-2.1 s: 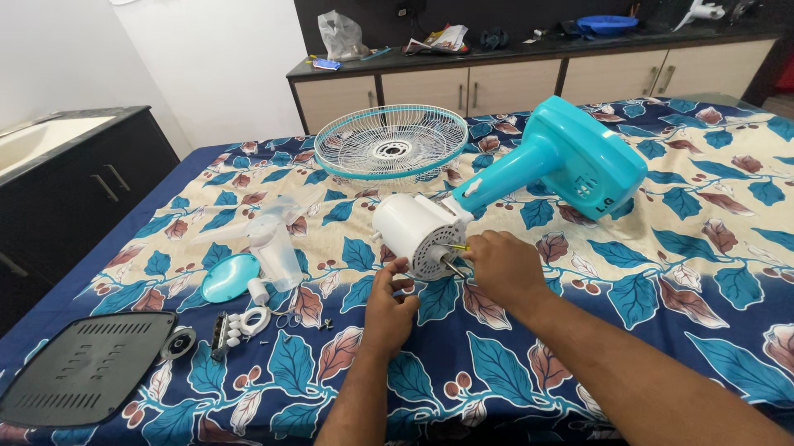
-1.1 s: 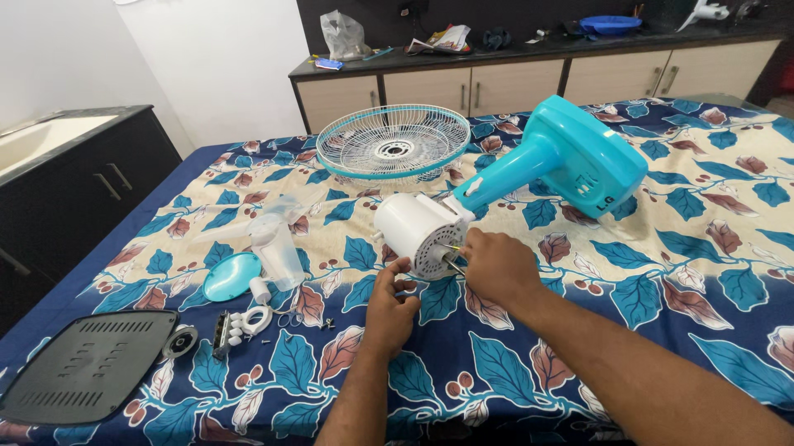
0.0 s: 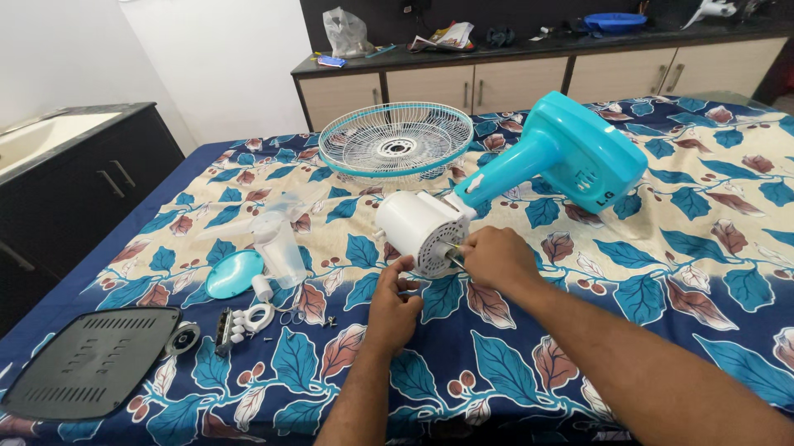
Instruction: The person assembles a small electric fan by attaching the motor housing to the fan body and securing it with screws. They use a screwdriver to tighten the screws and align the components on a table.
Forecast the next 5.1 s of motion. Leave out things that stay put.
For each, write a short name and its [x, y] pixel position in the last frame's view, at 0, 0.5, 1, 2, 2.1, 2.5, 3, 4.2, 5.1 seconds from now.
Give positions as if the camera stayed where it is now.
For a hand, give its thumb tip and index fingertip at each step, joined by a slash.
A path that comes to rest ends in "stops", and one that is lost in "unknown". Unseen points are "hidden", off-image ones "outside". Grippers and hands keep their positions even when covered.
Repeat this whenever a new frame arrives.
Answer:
yellow-handled screwdriver: [460, 247] [524, 242] [570, 257] [508, 289] [495, 277] [319, 260] [323, 288] [333, 286] [333, 286]
left hand: [418, 302]/[411, 262] [420, 299]/[410, 260] [422, 299]/[408, 268] [483, 305]/[481, 306] [472, 299]/[465, 307] [317, 283]/[319, 289] [319, 300]/[308, 300] [443, 254]/[459, 253] [425, 270]/[437, 276]
right hand: [465, 250]/[470, 255] [520, 244]/[523, 244] [566, 261]/[570, 255] [515, 296]/[517, 264] [531, 261]/[537, 244] [527, 267]/[536, 268] [537, 270]/[533, 264] [533, 292]/[534, 286] [547, 256]/[546, 254]

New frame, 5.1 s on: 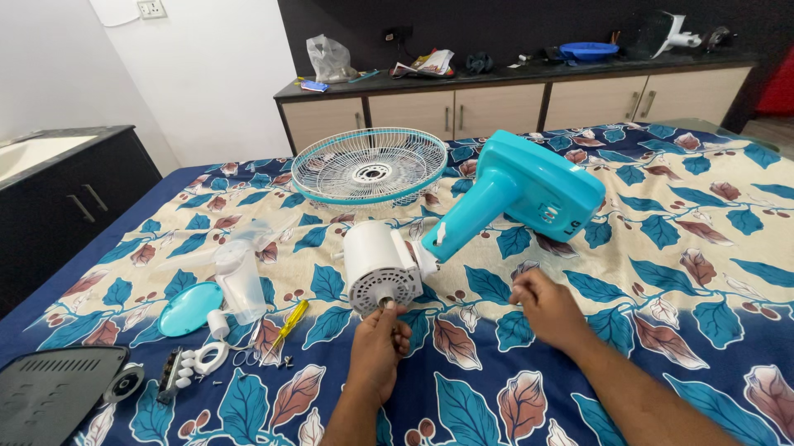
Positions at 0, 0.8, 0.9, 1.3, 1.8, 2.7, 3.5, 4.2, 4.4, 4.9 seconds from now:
teal fan body with white motor housing: [475, 211] [472, 214] [477, 217] [502, 226] [524, 226] [519, 226] stops
left hand: [391, 304]/[404, 311] [394, 309]/[406, 309] [392, 308]/[405, 310] [395, 307]/[410, 309] [420, 311]/[432, 320] [413, 309]/[423, 324] [406, 307]/[423, 300] [419, 312]/[431, 296] [422, 316]/[432, 297] [423, 312]/[406, 321]
right hand: [518, 289]/[517, 287] [559, 233]/[581, 233] [568, 244]/[588, 245] [597, 282]/[615, 278] [647, 285]/[690, 268] [444, 293]/[446, 287] [435, 298]/[438, 297] [446, 290]/[448, 287] [449, 290]/[449, 292] [436, 297]/[437, 297]

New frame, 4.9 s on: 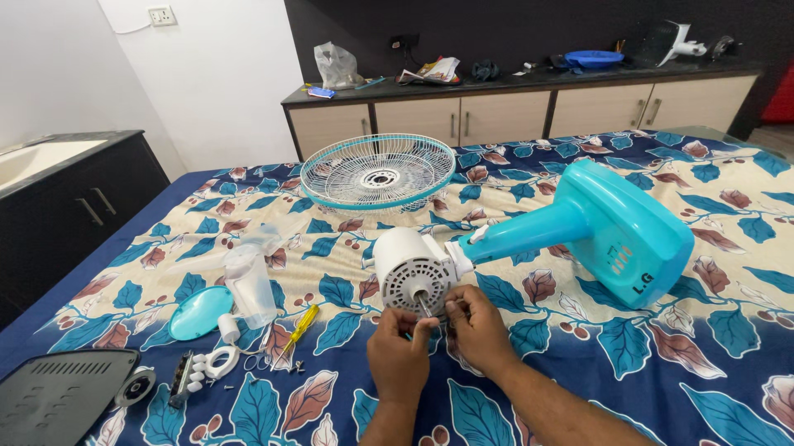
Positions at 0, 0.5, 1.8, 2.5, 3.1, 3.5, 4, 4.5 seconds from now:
left hand: [435, 317]/[416, 327] [444, 322]/[436, 305] [424, 310]/[441, 312] [429, 286]/[438, 293] [434, 292]/[445, 303] stops
right hand: [447, 303]/[448, 302] [449, 302]/[449, 302] [455, 295]/[458, 293] [456, 305]/[454, 298] [455, 291]/[459, 287] [445, 288]/[450, 280] stops

